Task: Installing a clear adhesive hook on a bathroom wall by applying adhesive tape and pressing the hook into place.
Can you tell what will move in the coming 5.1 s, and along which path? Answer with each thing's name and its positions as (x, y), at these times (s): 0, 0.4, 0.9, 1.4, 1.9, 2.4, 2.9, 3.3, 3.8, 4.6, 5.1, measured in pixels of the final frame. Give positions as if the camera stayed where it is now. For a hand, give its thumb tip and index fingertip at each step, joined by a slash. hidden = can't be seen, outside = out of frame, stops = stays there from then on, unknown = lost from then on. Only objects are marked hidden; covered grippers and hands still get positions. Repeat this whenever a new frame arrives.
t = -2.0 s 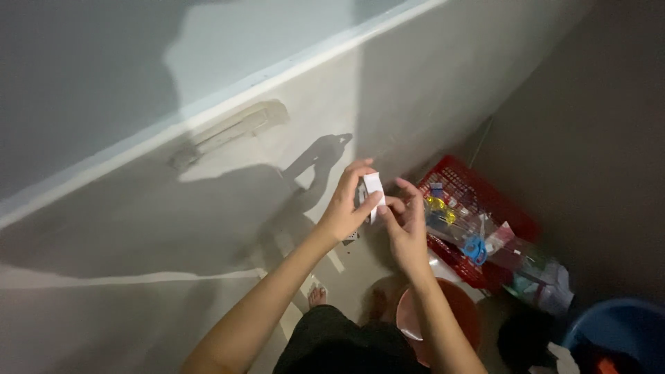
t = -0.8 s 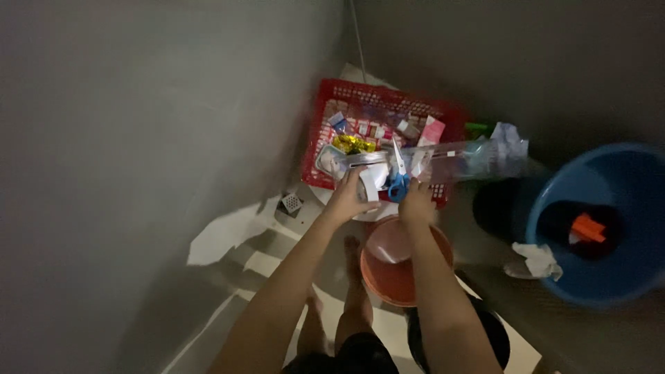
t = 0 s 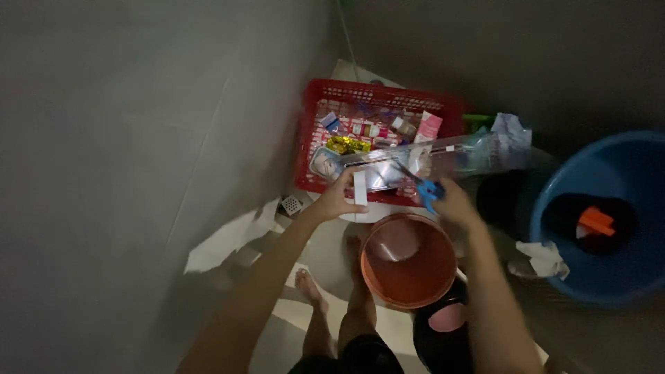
blue-handled scissors: (424, 189) (428, 207) (431, 208) (426, 186) (400, 156) (392, 143) stops
roll of adhesive tape: (359, 190) (373, 204) (378, 203) (364, 191) (348, 180) (350, 173) (390, 145) stops
small white piece of tape: hidden hidden hidden hidden (359, 197) (366, 189) (360, 183) (354, 176) (288, 208) outside (10, 286)
long clear plastic shelf: (434, 159) (434, 159) (434, 159) (434, 159) (428, 142) (422, 136) (422, 130) stops
left hand: (368, 210)/(360, 168) (378, 229)/(382, 182) (382, 228)/(384, 184) (374, 211)/(362, 155) (358, 181)/(324, 156) (363, 181)/(326, 160) (347, 168)/(337, 166) (320, 182)/(345, 177) (224, 253)/(280, 231) outside outside
right hand: (427, 197)/(435, 190) (429, 215)/(424, 197) (429, 220)/(426, 204) (433, 197)/(435, 186) (411, 155)/(406, 149) (394, 167)/(392, 156) (393, 165)/(390, 157) (382, 160)/(384, 151) (293, 217)/(297, 210) outside (26, 290)/(32, 287)

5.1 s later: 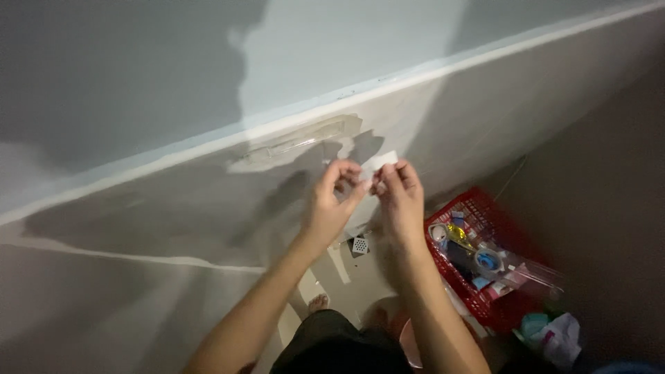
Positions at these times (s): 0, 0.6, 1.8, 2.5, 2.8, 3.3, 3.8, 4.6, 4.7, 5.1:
small white piece of tape: (381, 162) (368, 133) (364, 127) hidden hidden hidden hidden (368, 121) (371, 123) (363, 124)
left hand: (367, 183)/(358, 172) (355, 111)/(354, 114) (367, 125)/(365, 106) (358, 120)/(362, 105) (370, 119)/(365, 109) (369, 121)/(364, 114) (368, 134)/(380, 123) (361, 129)/(359, 121) (368, 131)/(362, 121) (358, 129)/(357, 124)
right hand: (386, 168)/(384, 169) (375, 137)/(383, 137) (363, 126)/(364, 127) (354, 122)/(356, 120) (359, 125)/(365, 123) (356, 126)/(364, 130) (366, 132)/(373, 128) (374, 137)/(375, 122) (376, 134)/(376, 123) (369, 134)/(369, 126)

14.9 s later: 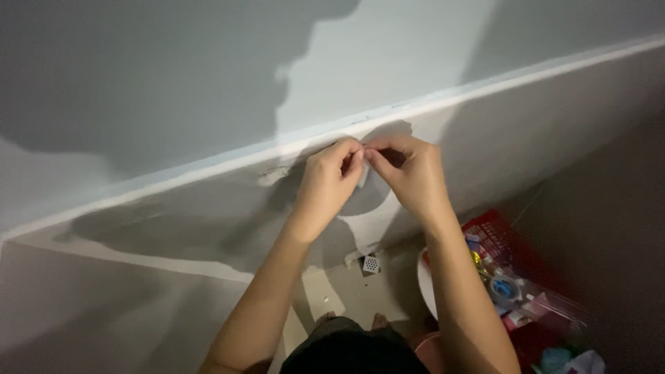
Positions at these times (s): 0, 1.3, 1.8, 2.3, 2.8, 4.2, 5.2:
small white piece of tape: (364, 150) (359, 149) (355, 151) (351, 146) (361, 151) (355, 156) (355, 162)
left hand: (362, 155)/(358, 154) (354, 150)/(351, 151) (357, 167)/(352, 157) (351, 163)/(348, 154) (354, 167)/(351, 160) (350, 171)/(349, 166) (350, 174)/(348, 171)
right hand: (369, 151)/(369, 145) (366, 157)/(369, 150) (360, 157)/(360, 148) (359, 154)/(359, 147) (364, 162)/(366, 154) (359, 167)/(360, 161) (360, 172)/(362, 168)

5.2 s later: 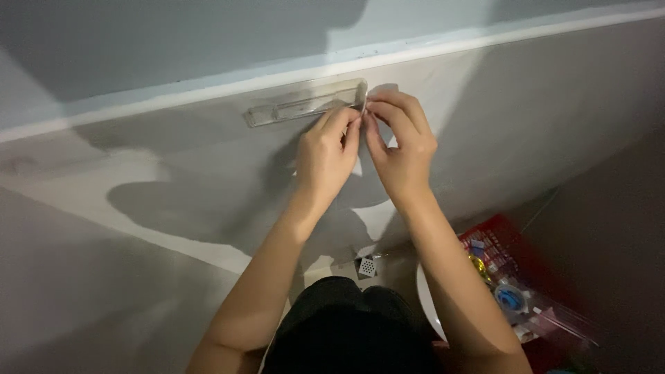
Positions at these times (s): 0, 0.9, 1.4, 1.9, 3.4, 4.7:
small white piece of tape: (365, 104) (365, 101) (361, 91) (373, 98) (376, 90) (381, 95)
left hand: (359, 120)/(357, 117) (352, 123)/(350, 119) (353, 114)/(350, 112) (357, 107)/(362, 87) (371, 90)/(374, 97) (379, 98)/(382, 105)
right hand: (369, 115)/(373, 106) (364, 108)/(367, 106) (368, 102)/(365, 96) (374, 99)/(376, 96) (384, 96)/(386, 85) (390, 100)/(390, 97)

